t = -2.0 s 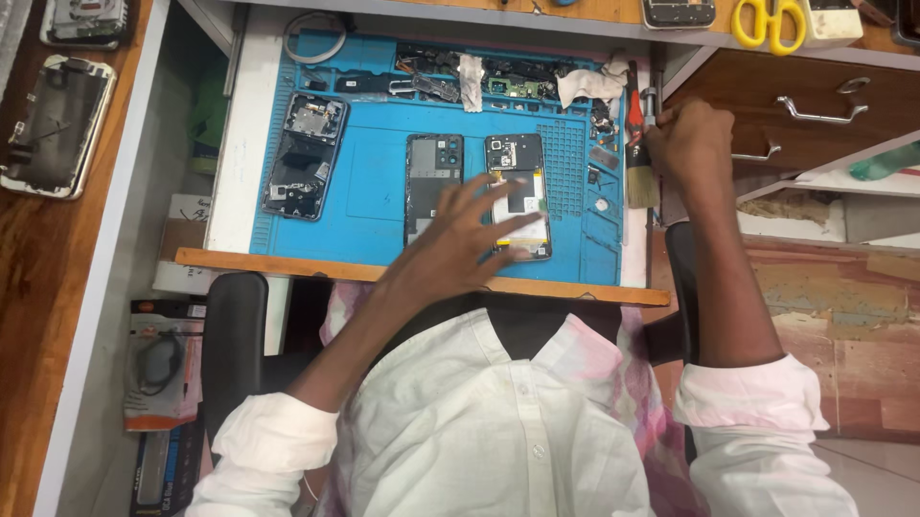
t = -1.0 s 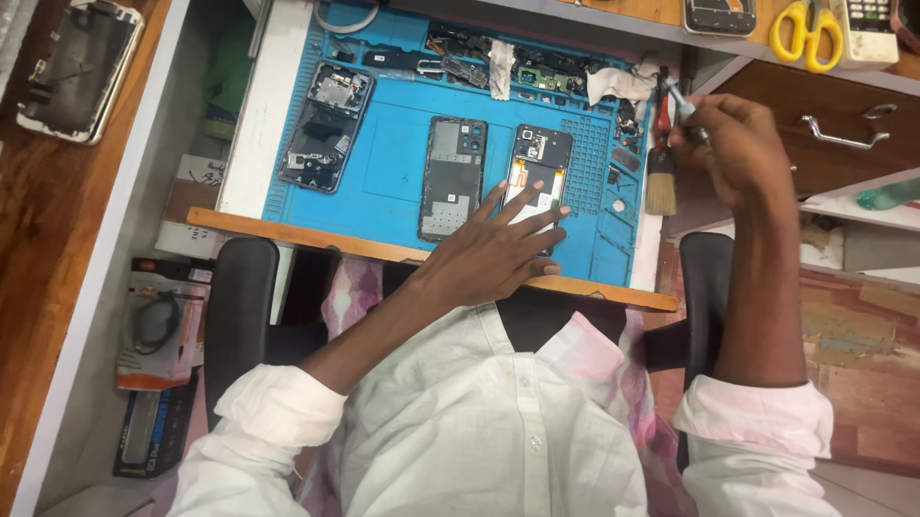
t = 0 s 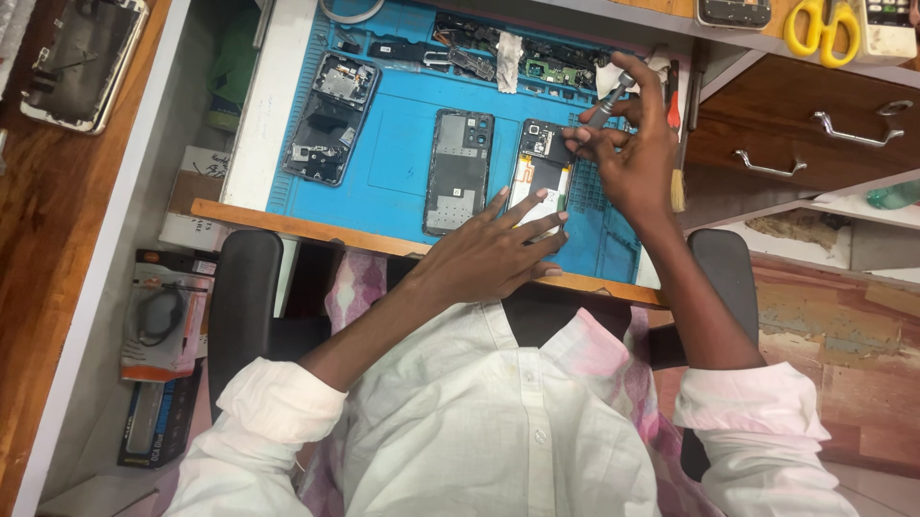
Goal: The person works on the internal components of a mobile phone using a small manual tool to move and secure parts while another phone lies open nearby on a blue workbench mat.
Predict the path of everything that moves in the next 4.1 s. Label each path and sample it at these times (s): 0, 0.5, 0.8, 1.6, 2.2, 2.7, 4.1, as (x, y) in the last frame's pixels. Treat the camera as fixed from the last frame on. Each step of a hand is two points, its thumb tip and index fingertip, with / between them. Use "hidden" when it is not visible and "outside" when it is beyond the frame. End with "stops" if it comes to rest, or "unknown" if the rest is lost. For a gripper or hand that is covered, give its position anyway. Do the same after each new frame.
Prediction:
small silver precision screwdriver: (605, 106) (596, 123) (588, 129) (606, 114) (541, 132) (615, 102) (572, 120)
left hand: (555, 278)/(556, 242) (555, 275)/(556, 241) (552, 273)/(553, 242) (482, 184)/(458, 136) (496, 176)/(489, 169) (476, 178)/(461, 169) (459, 163)/(464, 155)
right hand: (589, 126)/(620, 58) (581, 129)/(597, 84) (611, 137)/(594, 85) (590, 135)/(612, 69) (533, 142)/(569, 72) (609, 110)/(645, 47) (583, 131)/(573, 78)

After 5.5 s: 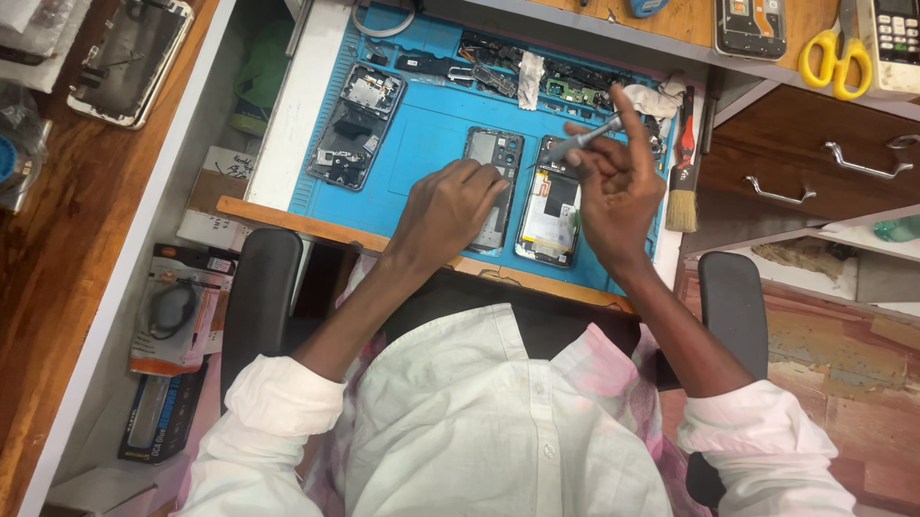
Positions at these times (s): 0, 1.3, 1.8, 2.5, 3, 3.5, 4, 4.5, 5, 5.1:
small silver precision screwdriver: (586, 138) (566, 141) (567, 142) (553, 151) (647, 106) (613, 113) (600, 115) (604, 117) (607, 110) (613, 107)
left hand: (502, 187)/(490, 186) (490, 194)/(481, 191) (491, 193)/(484, 190) (508, 194)/(498, 189) (486, 187)/(471, 184) (486, 196)/(473, 190) (483, 191)/(471, 187) (481, 186)/(474, 180) stops
right hand: (573, 151)/(621, 90) (594, 159)/(573, 98) (591, 160)/(572, 101) (545, 168)/(580, 101) (638, 105)/(693, 54) (605, 117)/(640, 60) (633, 124)/(612, 69) (637, 121)/(625, 60) (597, 119)/(628, 57) (604, 113)/(641, 54)

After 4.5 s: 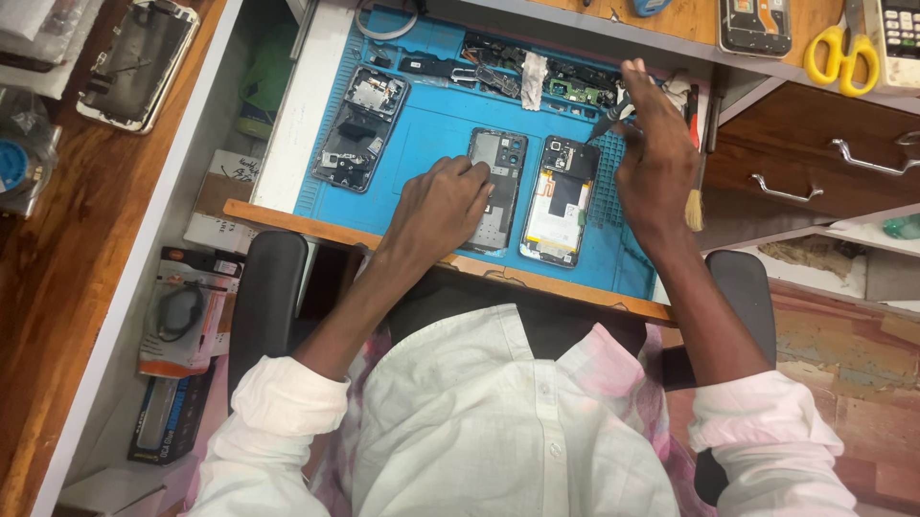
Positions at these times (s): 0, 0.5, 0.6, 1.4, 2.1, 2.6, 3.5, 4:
small silver precision screwdriver: (609, 119) (612, 112) (618, 109) (624, 91) (596, 106) (587, 111) stops
left hand: (486, 188)/(480, 182) (483, 186)/(477, 184) (486, 188)/(480, 182) (500, 193)/(477, 184) (496, 192)/(477, 184) (490, 187)/(475, 183) (468, 186)/(472, 177) (481, 183)/(474, 179)
right hand: (642, 124)/(630, 63) (602, 122)/(633, 59) (609, 115)/(646, 57) (608, 97)/(655, 31) (578, 111)/(608, 50) (598, 109)/(595, 62) (617, 113)/(600, 54) (599, 118)/(597, 57)

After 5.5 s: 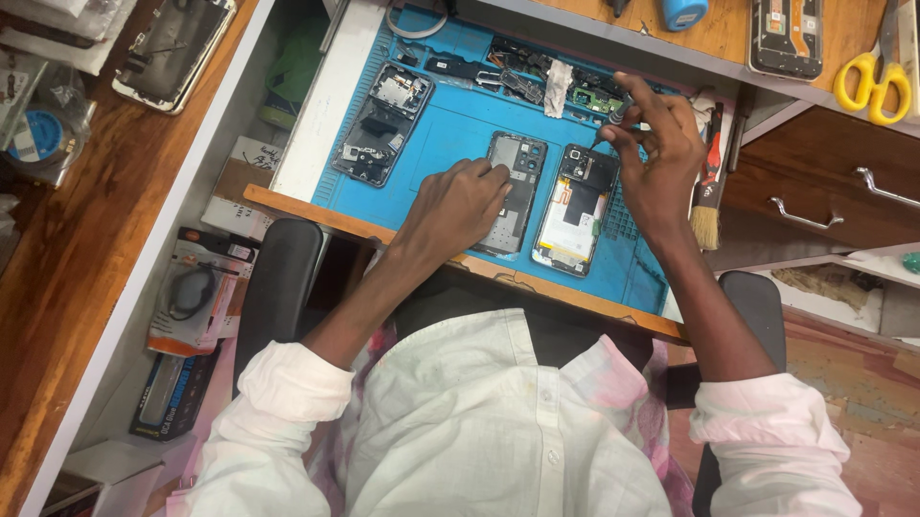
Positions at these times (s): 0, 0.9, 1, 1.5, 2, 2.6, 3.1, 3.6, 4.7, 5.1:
small silver precision screwdriver: (614, 125) (616, 121) (618, 118) (632, 112) (627, 114) (633, 114) (630, 115) (633, 113) (574, 139) (623, 114)
left hand: (504, 190)/(498, 185) (507, 190)/(499, 187) (506, 190)/(498, 187) (511, 189)/(501, 187) (513, 193)/(505, 185) (512, 194)/(505, 184) (512, 194)/(503, 184) (512, 193)/(505, 183) (529, 187)/(523, 179) (509, 194)/(498, 189)
right hand: (611, 128)/(620, 76) (633, 118)/(629, 69) (611, 127)/(627, 73) (625, 116)/(670, 57) (624, 122)/(653, 61) (632, 116)/(670, 59) (624, 119)/(657, 61) (630, 116)/(666, 59) (569, 143)/(600, 85) (616, 116)/(662, 63)

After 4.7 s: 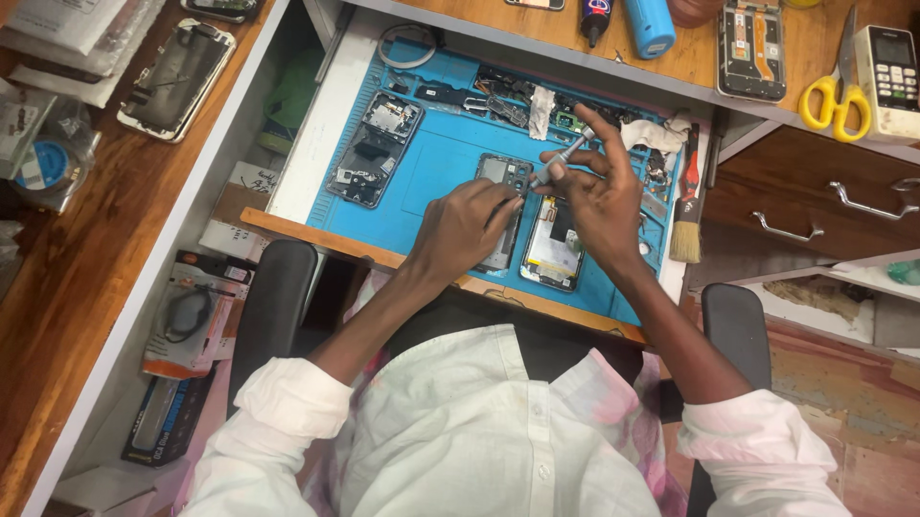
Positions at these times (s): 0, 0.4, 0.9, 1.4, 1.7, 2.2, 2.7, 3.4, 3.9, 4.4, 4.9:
small silver precision screwdriver: (559, 159) (605, 136) (589, 142) (616, 158) (554, 144) (542, 148) (547, 148) (559, 143) (553, 143) (541, 149) (560, 152)
left hand: (518, 206)/(512, 198) (499, 213)/(489, 208) (498, 216)/(488, 208) (507, 222)/(513, 217) (473, 222)/(478, 206) (454, 225)/(461, 209) (458, 224)/(466, 207) (460, 224)/(466, 209) stops
right hand: (555, 163)/(582, 109) (598, 137)/(639, 88) (573, 146)/(604, 96) (593, 154)/(615, 115) (568, 155)/(563, 105) (541, 161)/(537, 108) (535, 156)/(546, 114) (541, 154)/(562, 113) (558, 149)/(556, 105) (564, 157)/(546, 93) (570, 144)/(564, 88)

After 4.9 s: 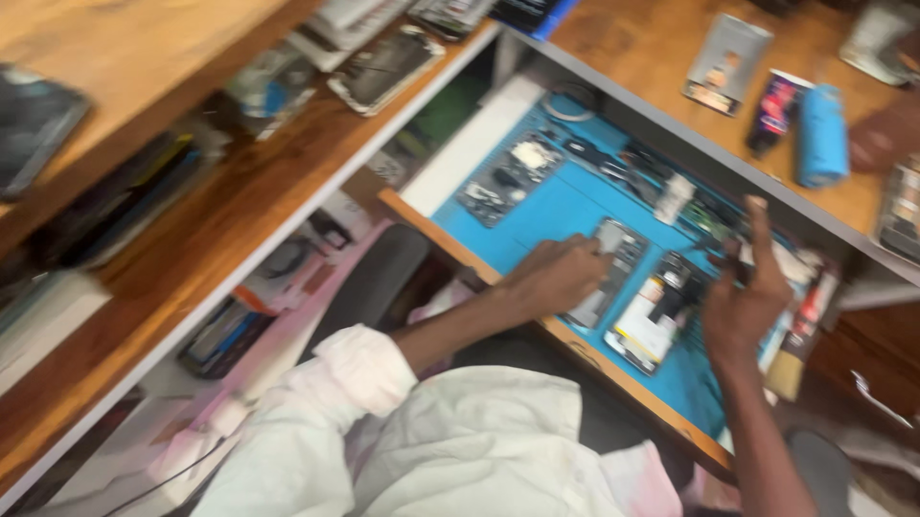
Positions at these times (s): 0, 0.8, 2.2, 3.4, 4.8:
small silver precision screwdriver: (723, 247) (734, 239) (761, 246) (767, 253) (758, 258)
left hand: (592, 278)/(599, 269) (605, 278)/(597, 270) (625, 277)/(620, 267) (663, 253)/(665, 248) (667, 250)/(662, 238)
right hand: (733, 243)/(756, 194) (721, 241)/(784, 202) (749, 246)/(820, 219) (749, 252)/(799, 220) (741, 262)/(782, 219)

